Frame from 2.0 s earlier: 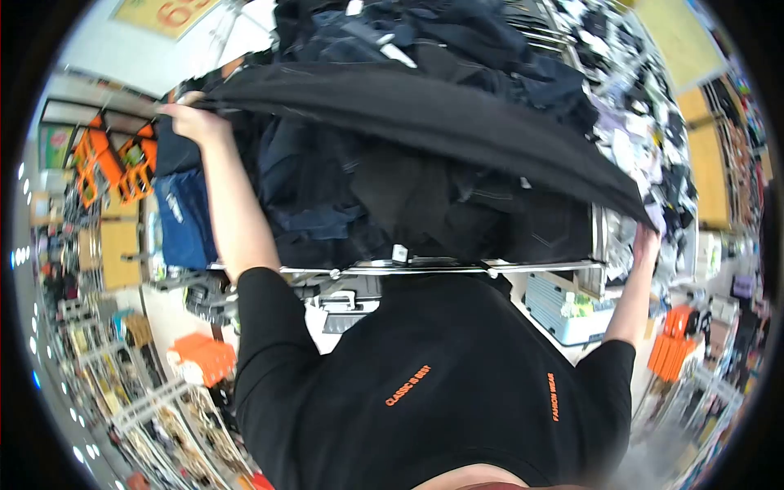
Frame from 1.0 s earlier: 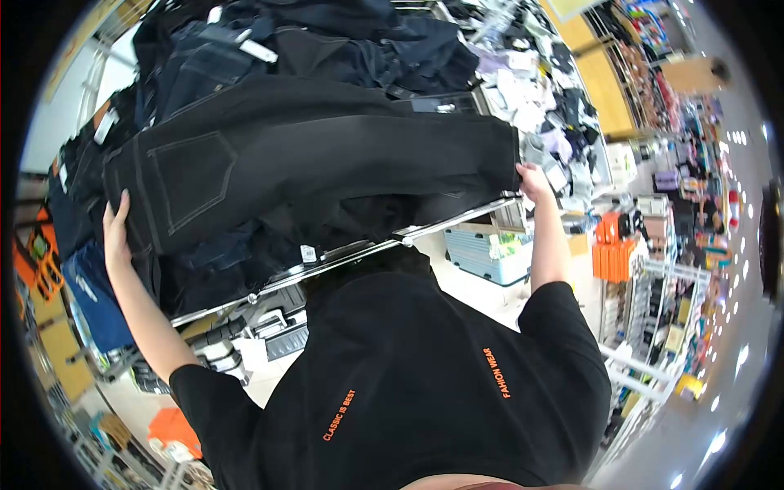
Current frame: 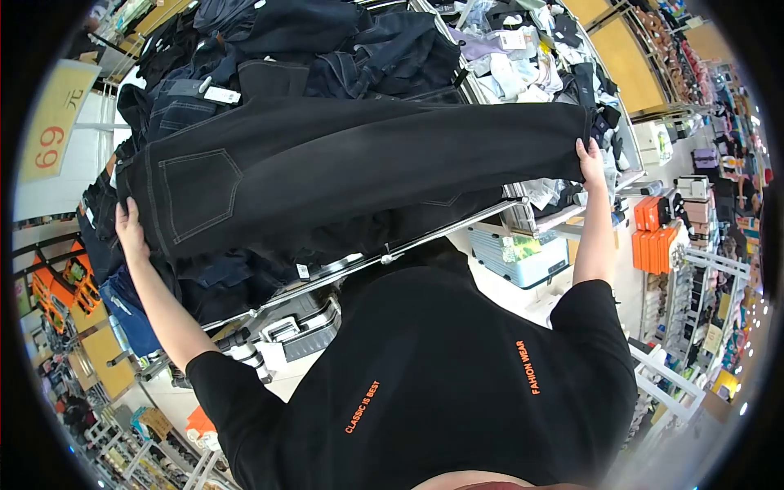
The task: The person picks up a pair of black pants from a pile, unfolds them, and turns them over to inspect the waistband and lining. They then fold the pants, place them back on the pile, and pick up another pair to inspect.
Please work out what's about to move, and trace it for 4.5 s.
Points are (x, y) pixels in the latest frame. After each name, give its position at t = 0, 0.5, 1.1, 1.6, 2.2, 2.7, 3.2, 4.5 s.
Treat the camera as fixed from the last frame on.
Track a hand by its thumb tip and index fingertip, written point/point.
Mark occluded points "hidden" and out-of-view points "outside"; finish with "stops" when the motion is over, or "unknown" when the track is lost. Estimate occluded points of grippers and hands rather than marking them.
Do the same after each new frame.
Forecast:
black jeans with white stitching: (337, 162) (390, 167) (401, 165) (414, 158) (435, 147) (436, 152) (415, 162) (375, 155)
left hand: (130, 200)/(132, 193) (333, 141)/(323, 132) (459, 201)/(461, 200) (396, 137)/(393, 126) (399, 94)/(388, 98) (444, 185)/(434, 158) (398, 204)/(420, 166) (472, 216)/(450, 180)
right hand: (577, 138)/(576, 131) (541, 167)/(547, 161) (532, 147)/(533, 143) (538, 148)/(536, 157) (548, 138)/(549, 133) (548, 172)/(542, 173) (556, 166)/(551, 169) (551, 150)/(572, 137)

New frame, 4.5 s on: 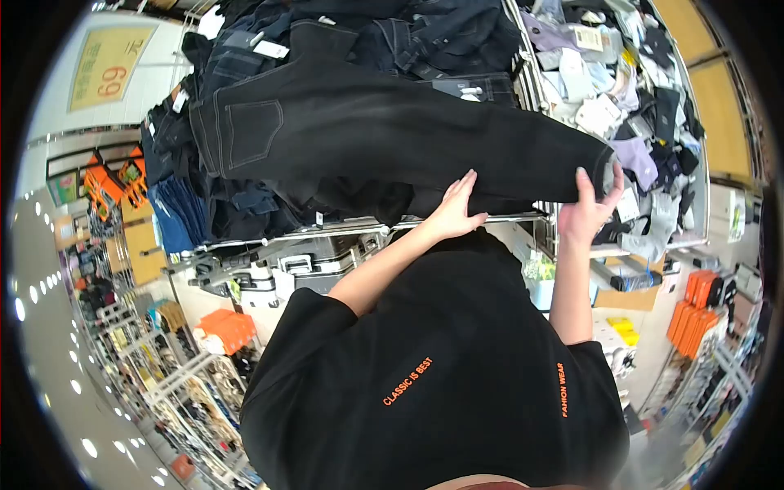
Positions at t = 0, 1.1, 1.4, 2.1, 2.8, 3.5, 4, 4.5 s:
black jeans with white stitching: (386, 129) (346, 124) (342, 119) (223, 154) (220, 151) (189, 165) (282, 61) (472, 147)
left hand: (483, 216)/(472, 172) (432, 176)/(449, 180) (435, 186)/(449, 196) (208, 174)/(218, 164) (214, 175)/(206, 171) (174, 158)/(159, 161) (281, 243)/(297, 72) (416, 117)/(441, 104)
right hand: (580, 170)/(614, 162) (447, 130)/(441, 137) (459, 120)/(451, 116) (180, 102)/(186, 91) (198, 131)/(190, 108) (158, 152)/(150, 126) (260, 152)/(268, 116) (494, 246)/(502, 230)

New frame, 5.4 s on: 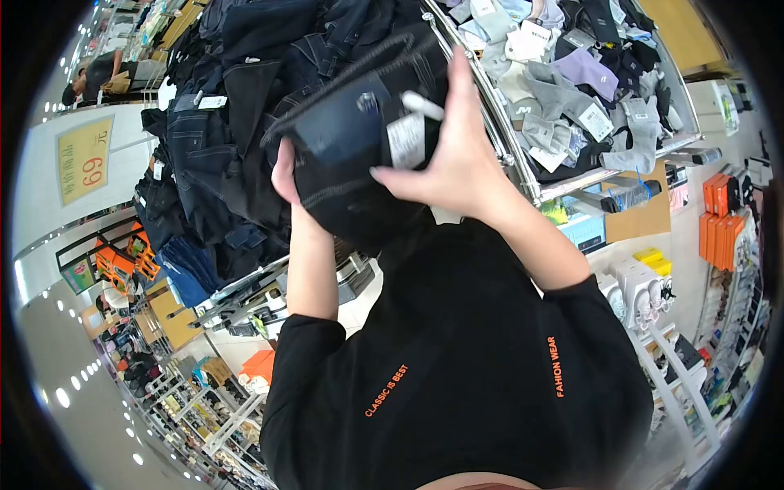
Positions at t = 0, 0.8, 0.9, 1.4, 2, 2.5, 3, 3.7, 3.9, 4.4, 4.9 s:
black jeans with white stitching: (361, 153) (405, 151) (406, 131) (409, 130) (402, 119) (409, 116) (415, 116) (408, 115) stops
black jeans with olive lining: hidden (318, 135) (318, 135) (318, 135) (318, 135) (318, 135) (318, 135) (306, 135) (310, 137) (281, 172) (339, 90)
dark blue jeans: hidden (280, 143) (280, 143) (280, 143) (280, 143) (280, 143) (280, 143) (246, 143) (246, 142) (199, 186) (168, 204)
left hand: (277, 144)/(316, 107) (325, 129)/(357, 115) (334, 106)/(353, 96) (354, 104)/(336, 99) (385, 199)/(368, 204) (400, 200)/(381, 203) (349, 193)/(338, 176) (260, 171)/(248, 159) (252, 163)/(243, 161) (180, 186)/(174, 196) (134, 210)/(135, 220)
right hand: (384, 178)/(462, 52) (456, 111)/(461, 88) (431, 77)/(435, 59) (411, 60)/(415, 52) (425, 161)/(443, 149) (448, 171)/(467, 160) (449, 170)/(465, 165) (298, 179)/(290, 131) (303, 182)/(305, 170) (272, 207)/(278, 205) (337, 68)/(338, 48)

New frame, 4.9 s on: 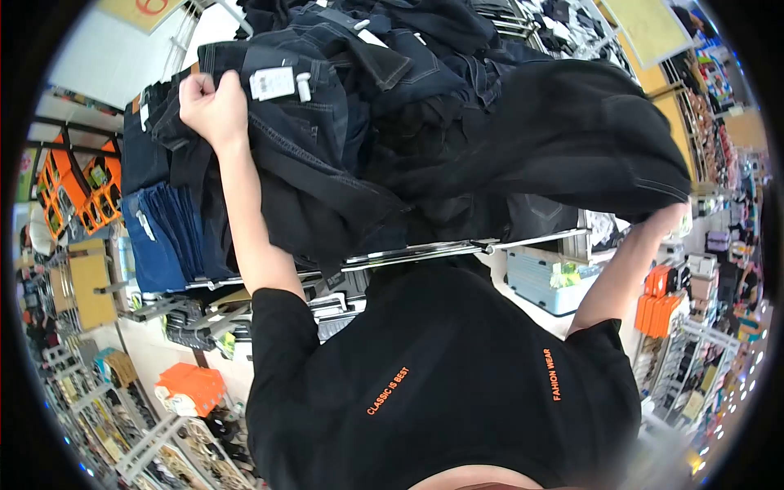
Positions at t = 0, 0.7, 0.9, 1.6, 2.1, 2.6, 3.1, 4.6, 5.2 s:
black jeans with olive lining: (564, 141) (504, 120) (420, 144) (400, 180) (458, 158) (488, 160) (507, 180) (553, 194) (516, 164)
dark blue jeans: (288, 110) (414, 80) stops
left hand: (222, 77)/(212, 95) (441, 104)/(446, 98) (407, 182)/(416, 165) (408, 217)/(428, 185) (474, 207)/(511, 176) (500, 183)/(508, 172) (534, 191)/(533, 190) (567, 149)/(560, 151) (437, 145)/(452, 123)
right hand: (676, 180)/(670, 167) (514, 186)/(526, 182) (443, 216)/(441, 212) (450, 224)/(470, 166) (537, 213)/(518, 183) (554, 221)/(550, 189) (561, 204)/(563, 167) (600, 182)/(595, 171) (620, 146)/(610, 135)

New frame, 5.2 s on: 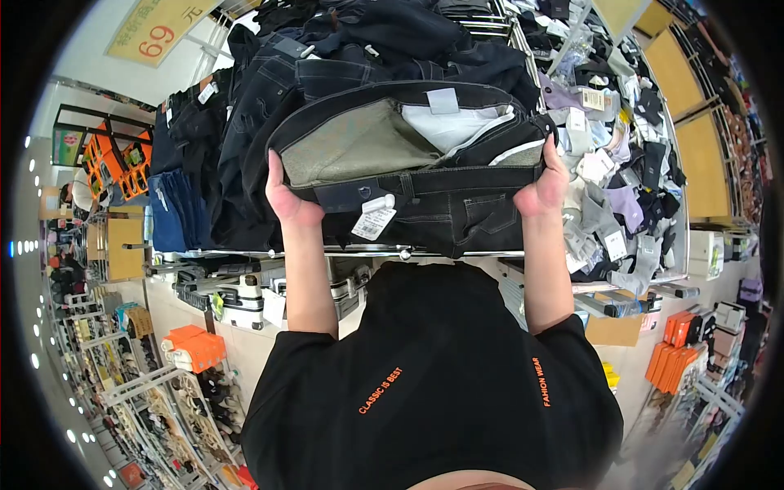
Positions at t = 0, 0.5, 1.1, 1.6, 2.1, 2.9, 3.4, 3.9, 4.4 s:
black jeans with olive lining: (410, 165) (301, 183) (288, 194) (279, 197) (278, 197) (292, 199) (311, 201) (330, 197) (439, 189)
left hand: (270, 153)/(295, 133) (204, 190)/(216, 168) (274, 183)/(265, 148) (260, 195)/(265, 197) (251, 214)/(261, 186) (253, 223)/(274, 186) (264, 224)/(291, 185) (284, 223)/(309, 177) (391, 204)/(408, 154)
right hand: (549, 136)/(531, 122) (471, 125)/(437, 109) (351, 141)/(329, 131) (329, 124)/(309, 123) (331, 115)/(314, 112) (369, 138)/(351, 130) (398, 148)/(380, 137) (416, 131)/(393, 125) (520, 130)/(502, 125)

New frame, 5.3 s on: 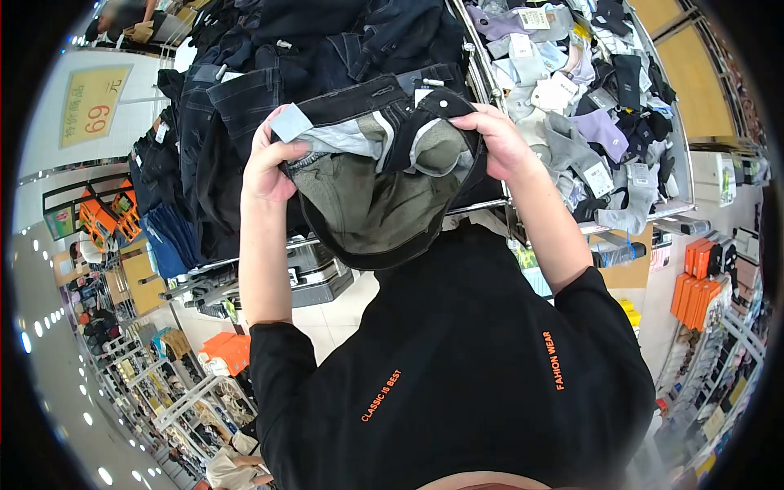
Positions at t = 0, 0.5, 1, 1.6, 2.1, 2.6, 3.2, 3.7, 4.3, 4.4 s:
black jeans with olive lining: (380, 171) (363, 178) (390, 176) (363, 169) (389, 183) (364, 183) (234, 208) (213, 208) stops
left hand: (299, 147)/(294, 108) (238, 163)/(252, 120) (250, 183)/(267, 138) (266, 196)/(274, 131) (342, 205)/(311, 193) (337, 243)/(290, 189) (204, 253)/(183, 197) (203, 232)/(210, 224) (198, 226)/(204, 207) (193, 226)/(199, 206)
right hand: (454, 120)/(436, 115) (447, 143)/(439, 149) (504, 110)/(475, 109) (453, 183)/(453, 174) (456, 137)/(429, 133) (426, 126)/(388, 122) (279, 216)/(276, 174) (216, 217)/(210, 183) (228, 219)/(218, 178) (230, 220)/(218, 179)

